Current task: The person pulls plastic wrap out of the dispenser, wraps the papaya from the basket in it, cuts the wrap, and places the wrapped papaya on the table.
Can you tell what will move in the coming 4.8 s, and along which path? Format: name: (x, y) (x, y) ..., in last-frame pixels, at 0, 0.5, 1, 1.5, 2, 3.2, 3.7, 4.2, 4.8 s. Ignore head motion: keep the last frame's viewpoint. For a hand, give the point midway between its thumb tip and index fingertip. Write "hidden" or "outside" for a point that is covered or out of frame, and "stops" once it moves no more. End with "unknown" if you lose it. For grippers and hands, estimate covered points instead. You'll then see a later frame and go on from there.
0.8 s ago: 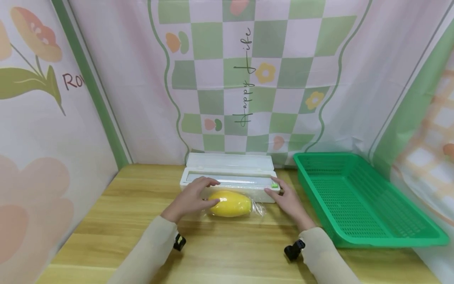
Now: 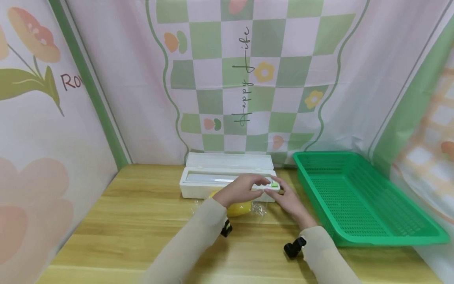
small green cutter slider: (275, 185) (274, 186) (274, 186) (271, 185) hidden (262, 185) (259, 185) hidden hidden
left hand: (276, 187) (287, 184) (287, 185) (282, 183) (280, 184) (271, 185) (269, 185) stops

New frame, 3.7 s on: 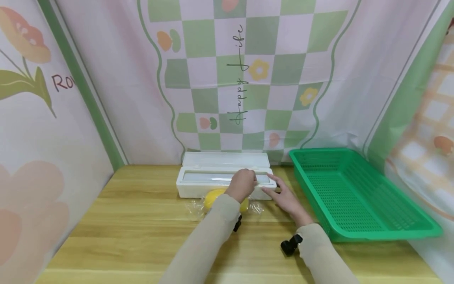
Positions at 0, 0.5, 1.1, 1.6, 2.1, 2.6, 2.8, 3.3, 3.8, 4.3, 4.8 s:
small green cutter slider: (256, 183) hidden hidden (251, 183) (249, 182) (243, 182) (242, 183) (240, 182) (236, 183) (234, 182) (232, 182)
left hand: (265, 184) (265, 184) (264, 184) (262, 184) (260, 184) (254, 184) (254, 184) (252, 184) (248, 183) (244, 183) (244, 183)

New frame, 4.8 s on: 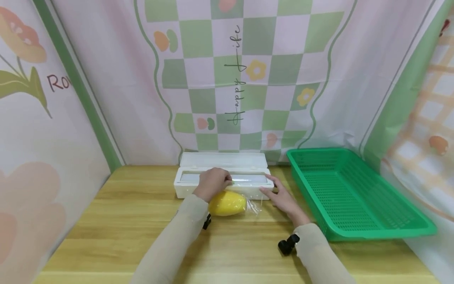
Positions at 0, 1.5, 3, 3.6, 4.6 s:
small green cutter slider: (230, 182) (221, 182) (207, 182) (198, 181) (187, 182)
left hand: (242, 183) (233, 183) (219, 182) (210, 182) (197, 182)

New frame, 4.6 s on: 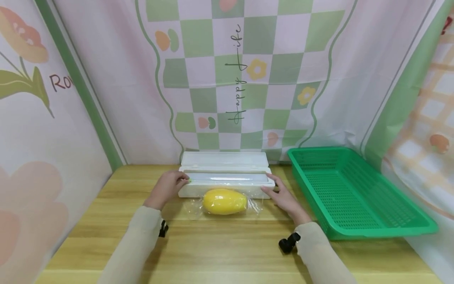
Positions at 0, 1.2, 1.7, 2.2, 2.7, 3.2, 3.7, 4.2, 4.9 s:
yellow papaya in plastic wrap: (225, 201) (225, 201) (225, 201) (225, 202) (225, 201) (225, 201) (227, 202) (228, 202) (230, 219)
left hand: (198, 181) (189, 180) (189, 179) (219, 197) (225, 202) (226, 203) (231, 205) (231, 201) (225, 217)
right hand: (275, 179) (275, 180) (277, 178) (258, 190) (244, 203) (244, 202) (244, 200) (246, 200) (252, 216)

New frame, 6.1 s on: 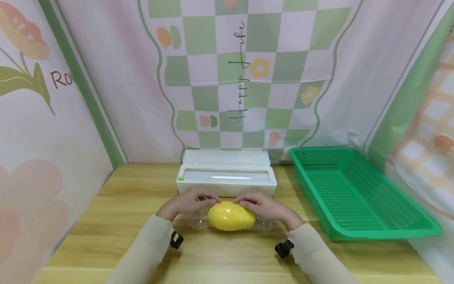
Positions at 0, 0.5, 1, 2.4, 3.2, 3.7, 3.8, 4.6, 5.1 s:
left hand: (228, 203) (228, 211) (229, 216) (243, 244) (241, 230) (239, 229) stops
right hand: (247, 202) (244, 212) (242, 212) (240, 210) (241, 209) (249, 246) (248, 245) (245, 230) (240, 221)

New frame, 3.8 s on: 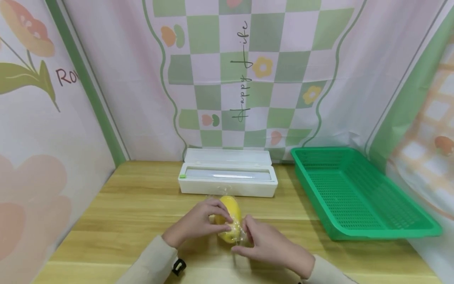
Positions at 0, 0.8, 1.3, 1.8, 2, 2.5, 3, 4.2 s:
left hand: (240, 227) (241, 228) (238, 227) (233, 226) (235, 231) (238, 229) (235, 204) (243, 201)
right hand: (249, 243) (246, 228) (242, 219) stops

